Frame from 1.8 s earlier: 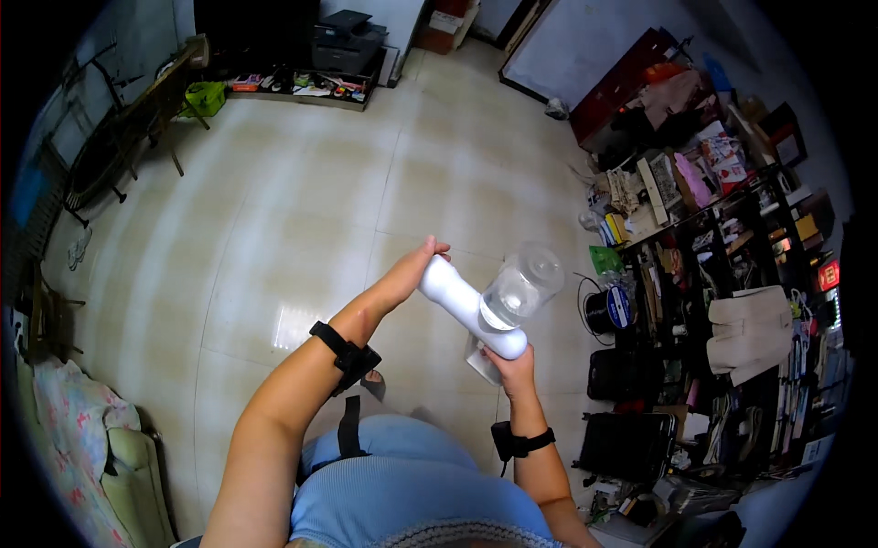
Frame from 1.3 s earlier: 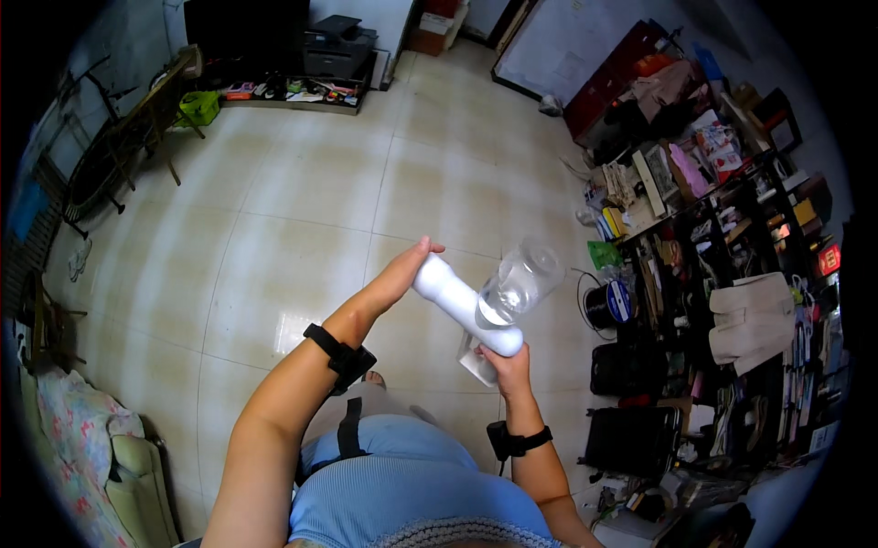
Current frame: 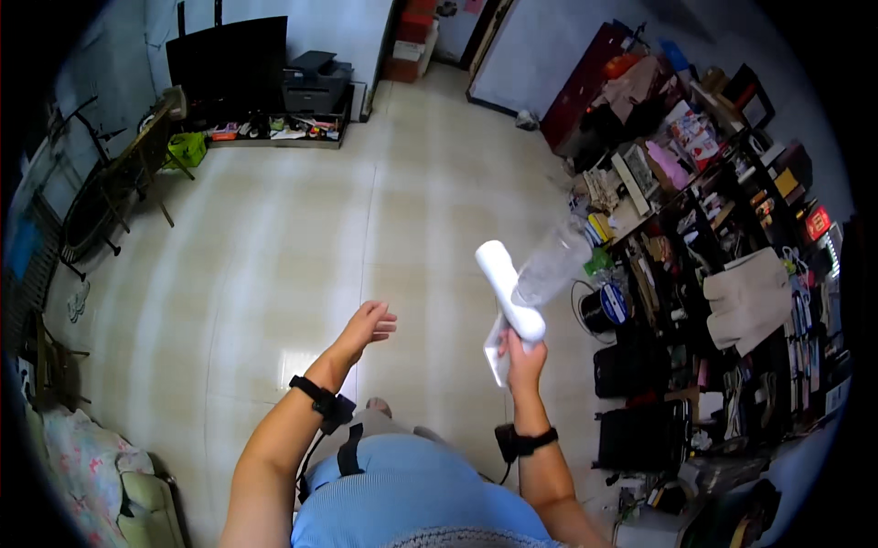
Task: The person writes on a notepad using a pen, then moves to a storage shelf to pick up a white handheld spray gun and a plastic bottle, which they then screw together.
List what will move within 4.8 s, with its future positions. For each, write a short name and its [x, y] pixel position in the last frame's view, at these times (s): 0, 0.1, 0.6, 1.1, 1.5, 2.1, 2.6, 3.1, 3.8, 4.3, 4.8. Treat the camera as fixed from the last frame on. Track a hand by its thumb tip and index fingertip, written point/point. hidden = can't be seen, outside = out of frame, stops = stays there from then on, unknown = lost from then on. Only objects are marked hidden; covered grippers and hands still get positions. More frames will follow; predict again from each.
white handheld spray gun: [509, 293] [506, 293] [499, 299] [472, 319] [440, 332] [431, 333] [438, 334] [423, 329] [421, 312] [448, 282] [441, 287]
clear plastic bottle: [551, 266] [539, 262] [542, 266] [526, 282] [485, 289] [474, 295] [494, 298] [461, 284] [466, 266] [515, 235] [487, 248]
left hand: [386, 299]/[388, 302] [381, 306]/[384, 311] [385, 314]/[388, 319] [376, 267]/[399, 268] [385, 267]/[419, 278] [369, 267]/[409, 276] [327, 258]/[391, 257] [338, 261]/[386, 262] [337, 246]/[379, 244] [355, 243]/[388, 235] [394, 266]/[380, 237]
right hand: [512, 330]/[511, 327] [510, 328]/[510, 323] [504, 334]/[505, 333] [496, 358]/[496, 346] [467, 369]/[467, 358] [459, 375]/[460, 362] [467, 371]/[467, 358] [453, 365]/[452, 356] [450, 351]/[447, 342] [474, 326]/[470, 318] [465, 330]/[465, 323]

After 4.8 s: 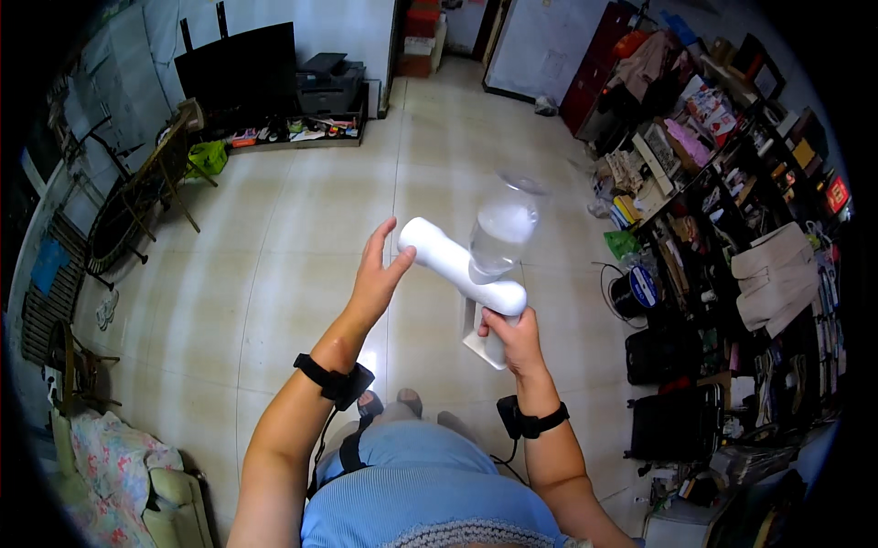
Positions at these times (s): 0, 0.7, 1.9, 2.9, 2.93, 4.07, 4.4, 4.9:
white handheld spray gun: [460, 269] [454, 300] [514, 256] [434, 242] [430, 242] [431, 281] [436, 288] [444, 283]
clear plastic bottle: [503, 227] [455, 232] [471, 298] [433, 302] [433, 304] hidden hidden [410, 318]
left hand: [410, 248]/[397, 222] [454, 275]/[443, 229] [467, 328]/[454, 286] [445, 327]/[434, 278] [445, 327]/[432, 277] [429, 337]/[423, 287] stops
right hand: [485, 311]/[485, 304] [458, 324]/[461, 317] [550, 267]/[547, 265] [501, 261]/[477, 245] [503, 260]/[476, 244] [501, 233]/[478, 207] [517, 234]/[493, 219] [503, 217]/[483, 208]

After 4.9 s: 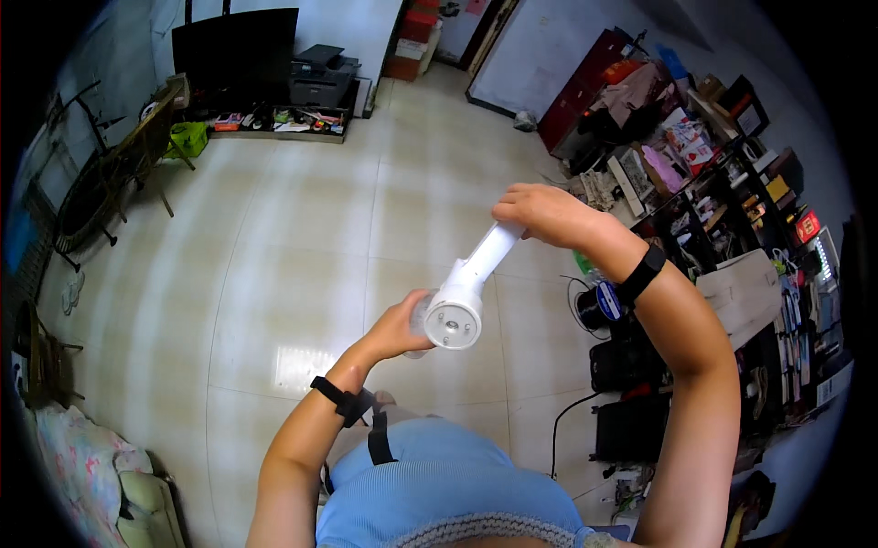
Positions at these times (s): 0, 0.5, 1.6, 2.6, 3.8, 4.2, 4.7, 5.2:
white handheld spray gun: [464, 288] [461, 284] [441, 268] [432, 260] [565, 300] [613, 315] [633, 281] [657, 268]
clear plastic bottle: [421, 319] [418, 325] [422, 314] [415, 318] [529, 282] [597, 303] [617, 267] hidden
left hand: [440, 342]/[432, 294] [440, 342]/[433, 297] [431, 340]/[418, 296] [428, 337]/[411, 295] [488, 243]/[484, 240] [532, 224]/[530, 220] [557, 261]/[564, 241] [665, 219]/[673, 221]
right hand: [523, 230]/[508, 220] [521, 232]/[504, 223] [500, 232]/[499, 216] [427, 229]/[437, 210] [581, 296]/[587, 301] [617, 312]/[627, 315] [644, 282]/[649, 288] [662, 265]/[666, 271]

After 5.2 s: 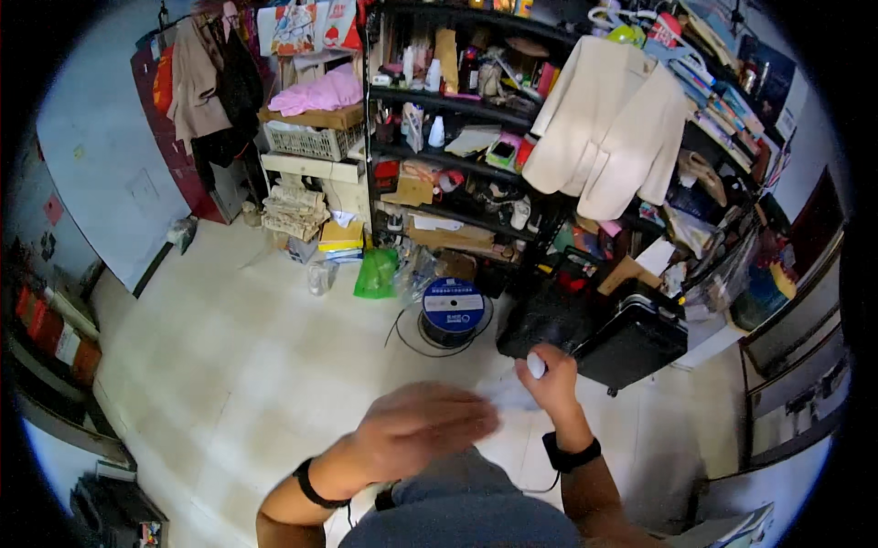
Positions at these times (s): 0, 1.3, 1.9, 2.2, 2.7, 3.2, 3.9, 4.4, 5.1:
white handheld spray gun: [513, 389] [444, 140] [442, 117] [462, 114] [482, 77] [494, 63] [508, 75] [510, 69] [504, 68]
clear plastic bottle: hidden hidden hidden hidden [486, 123] [493, 93] [503, 104] stops
left hand: [456, 433]/[481, 412] [453, 213]/[455, 204] [450, 194]/[451, 179] [465, 177]/[462, 158] [483, 137]/[475, 116] [462, 155]/[461, 144] [449, 170]/[450, 163] [448, 178]/[449, 172] [444, 184]/[444, 178]
right hand: [513, 367]/[530, 360] [454, 187]/[460, 170] [461, 164]/[466, 137] [464, 151]/[487, 137] [499, 99]/[507, 96] [510, 73]/[516, 71] [521, 87]/[528, 85] [514, 81]/[525, 80] [500, 82]/[517, 82]

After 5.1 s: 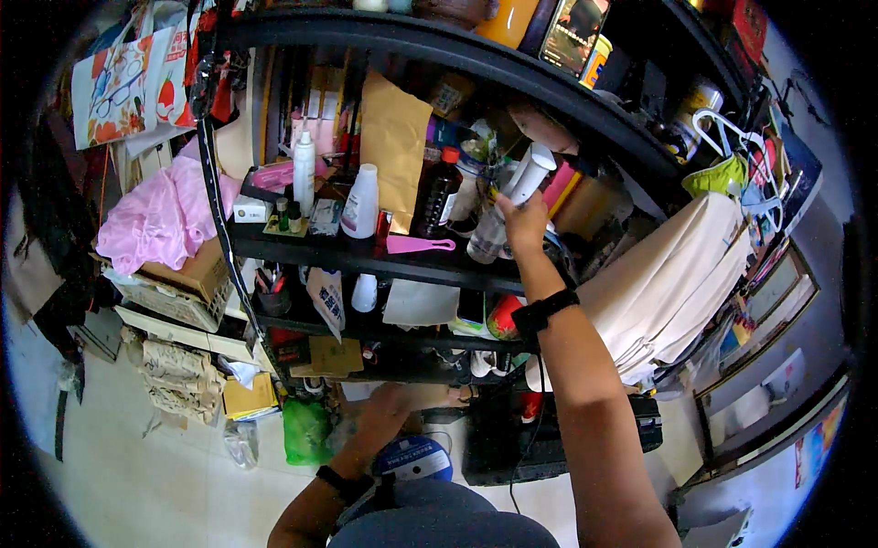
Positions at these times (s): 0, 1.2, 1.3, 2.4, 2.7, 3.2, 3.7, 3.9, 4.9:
left hand: [408, 405]/[404, 389] [403, 402]/[406, 389] [402, 401]/[404, 387] [364, 395]/[358, 369] [368, 394]/[363, 374] [348, 426]/[355, 406] [350, 455]/[354, 432] [346, 495]/[341, 472] outside
right hand: [497, 197]/[525, 195] [494, 214]/[532, 204] [495, 214]/[533, 205] [466, 359]/[480, 339] [465, 402]/[477, 382] [498, 490]/[506, 481] [481, 528]/[492, 514] outside outside

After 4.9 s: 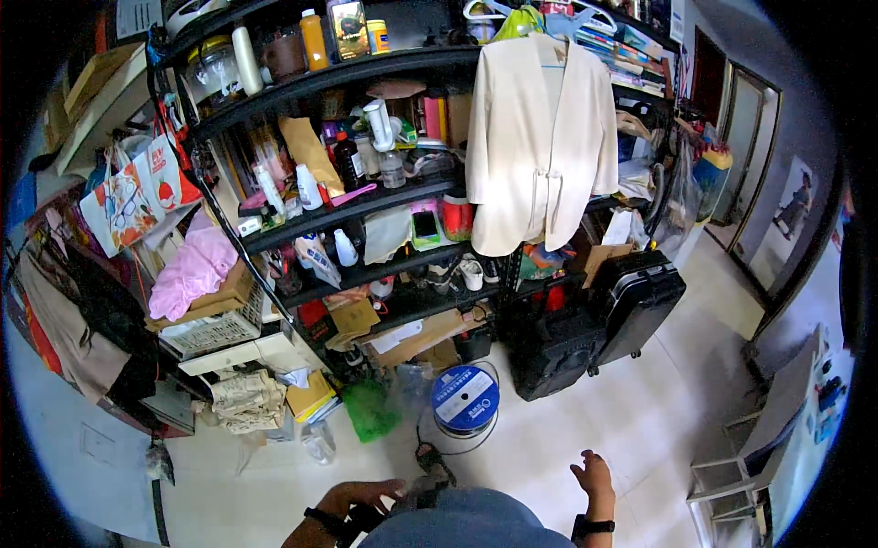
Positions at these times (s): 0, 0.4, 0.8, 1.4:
left hand: [389, 497]/[401, 485] [401, 473]/[388, 455] [379, 483]/[369, 462] [417, 413]/[429, 393]
right hand: [570, 468]/[583, 454] [573, 472]/[586, 459] [563, 470]/[566, 472] [583, 491]/[586, 487]

